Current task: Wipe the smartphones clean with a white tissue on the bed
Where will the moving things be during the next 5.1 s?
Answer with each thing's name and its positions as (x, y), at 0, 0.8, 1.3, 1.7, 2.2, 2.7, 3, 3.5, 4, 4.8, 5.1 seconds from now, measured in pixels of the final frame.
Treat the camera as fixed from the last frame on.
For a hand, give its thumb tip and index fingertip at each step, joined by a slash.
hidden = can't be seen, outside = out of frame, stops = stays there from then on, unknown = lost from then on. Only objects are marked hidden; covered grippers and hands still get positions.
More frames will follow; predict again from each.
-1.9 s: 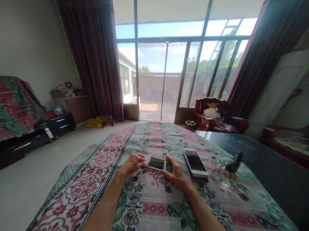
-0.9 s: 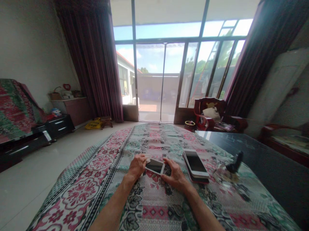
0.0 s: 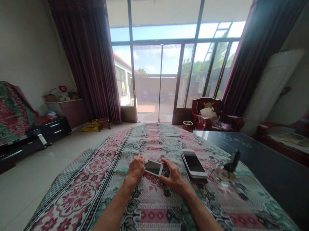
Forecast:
white tissue: (145, 160) (145, 161) (163, 167) (148, 161) (158, 168) (143, 165) (157, 168) (148, 166) (157, 167) (160, 167) (146, 162)
left hand: (144, 161)/(147, 164) (144, 161)/(146, 163) (161, 170)/(166, 172) (146, 160)/(148, 164) (156, 172)/(160, 175) (139, 169)/(145, 171) (153, 171)/(159, 174) (143, 169)/(149, 170) (153, 170)/(158, 173) (157, 169)/(161, 171) (144, 161)/(148, 164)

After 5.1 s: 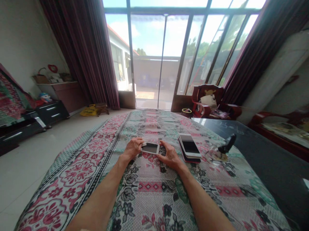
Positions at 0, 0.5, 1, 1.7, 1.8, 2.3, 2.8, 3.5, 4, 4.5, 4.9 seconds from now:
white tissue: (144, 144) (154, 147) (141, 143) (141, 143) (141, 143) (140, 149) (142, 144) (142, 143) (146, 147) (147, 144) (151, 148)
left hand: (142, 143)/(146, 146) (151, 148)/(153, 150) (139, 143)/(142, 146) (139, 143)/(143, 144) (139, 143)/(143, 143) (137, 152)/(141, 150) (142, 143)/(143, 144) (141, 142)/(144, 143) (142, 149)/(144, 154) (145, 143)/(148, 145) (148, 150)/(149, 155)

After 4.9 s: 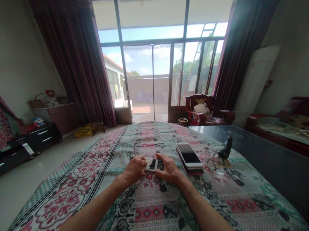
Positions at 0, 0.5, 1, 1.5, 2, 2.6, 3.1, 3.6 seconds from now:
white tissue: (148, 163) (150, 158) (154, 163) (153, 159) (156, 160) (155, 163) (153, 162) (150, 161)
left hand: (145, 165)/(147, 171) (148, 159)/(150, 161) (152, 167)/(152, 170) (151, 164)/(152, 166) (153, 164)/(155, 165) (152, 173)/(152, 174) unknown

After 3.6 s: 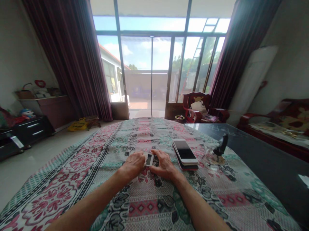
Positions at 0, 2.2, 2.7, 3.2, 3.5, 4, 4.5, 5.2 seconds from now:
left hand: (141, 164)/(143, 164) (131, 152)/(132, 155) unknown

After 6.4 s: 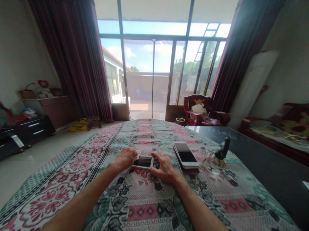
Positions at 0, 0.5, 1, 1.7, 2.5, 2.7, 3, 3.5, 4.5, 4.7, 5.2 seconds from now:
white tissue: (137, 156) (153, 160) (143, 157) (145, 158) (149, 160) (146, 157) (144, 155) (150, 159) (149, 156) stops
left hand: (137, 156)/(135, 160) (149, 165)/(149, 169) (141, 158)/(139, 163) unknown

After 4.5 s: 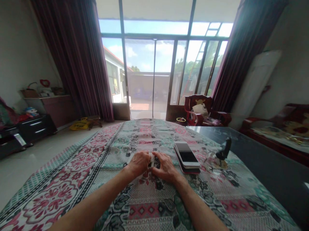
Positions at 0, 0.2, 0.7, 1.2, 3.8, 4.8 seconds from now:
small white smartphone: (149, 162) (149, 161) (148, 162) (143, 160) (143, 161) (140, 160)
left hand: (149, 161)/(148, 163) (149, 157)/(148, 160) (149, 154)/(149, 158) (148, 164)/(149, 163) (148, 167)/(149, 164) (150, 163)/(151, 160)

